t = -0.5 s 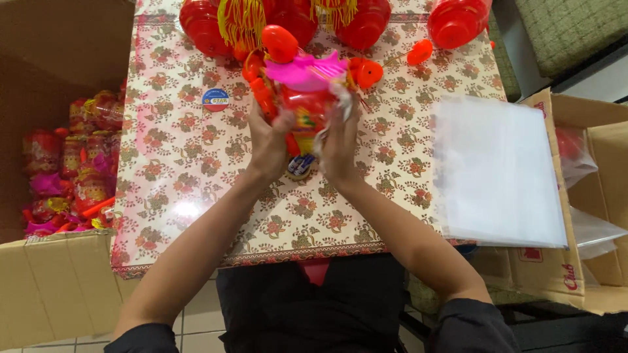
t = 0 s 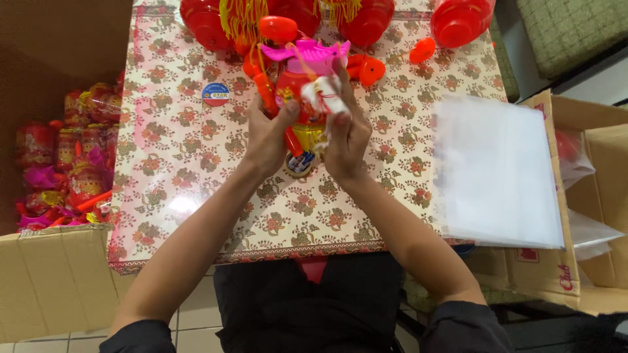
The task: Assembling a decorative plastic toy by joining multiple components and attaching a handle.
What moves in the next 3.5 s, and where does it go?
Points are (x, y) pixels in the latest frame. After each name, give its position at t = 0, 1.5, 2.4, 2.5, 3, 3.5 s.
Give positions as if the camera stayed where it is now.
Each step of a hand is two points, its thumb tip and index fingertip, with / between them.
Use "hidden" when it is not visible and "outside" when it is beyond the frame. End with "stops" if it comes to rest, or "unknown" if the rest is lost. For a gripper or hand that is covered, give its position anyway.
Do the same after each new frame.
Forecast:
red toy lantern with pink top and handle: (302, 95) (322, 93) (310, 102) (315, 103) (258, 61) (299, 80)
white cloth: (325, 98) (371, 80) (351, 97) (361, 93) (328, 77) (342, 120)
left hand: (297, 105)/(295, 90) (301, 92)/(318, 81) (281, 89)/(315, 108) (283, 91)/(311, 116) (222, 61)/(253, 56) (273, 73)/(290, 77)
right hand: (344, 113)/(328, 76) (356, 97)/(345, 67) (343, 94)/(320, 116) (352, 92)/(343, 91) (343, 87)/(347, 80) (448, 143)/(449, 123)

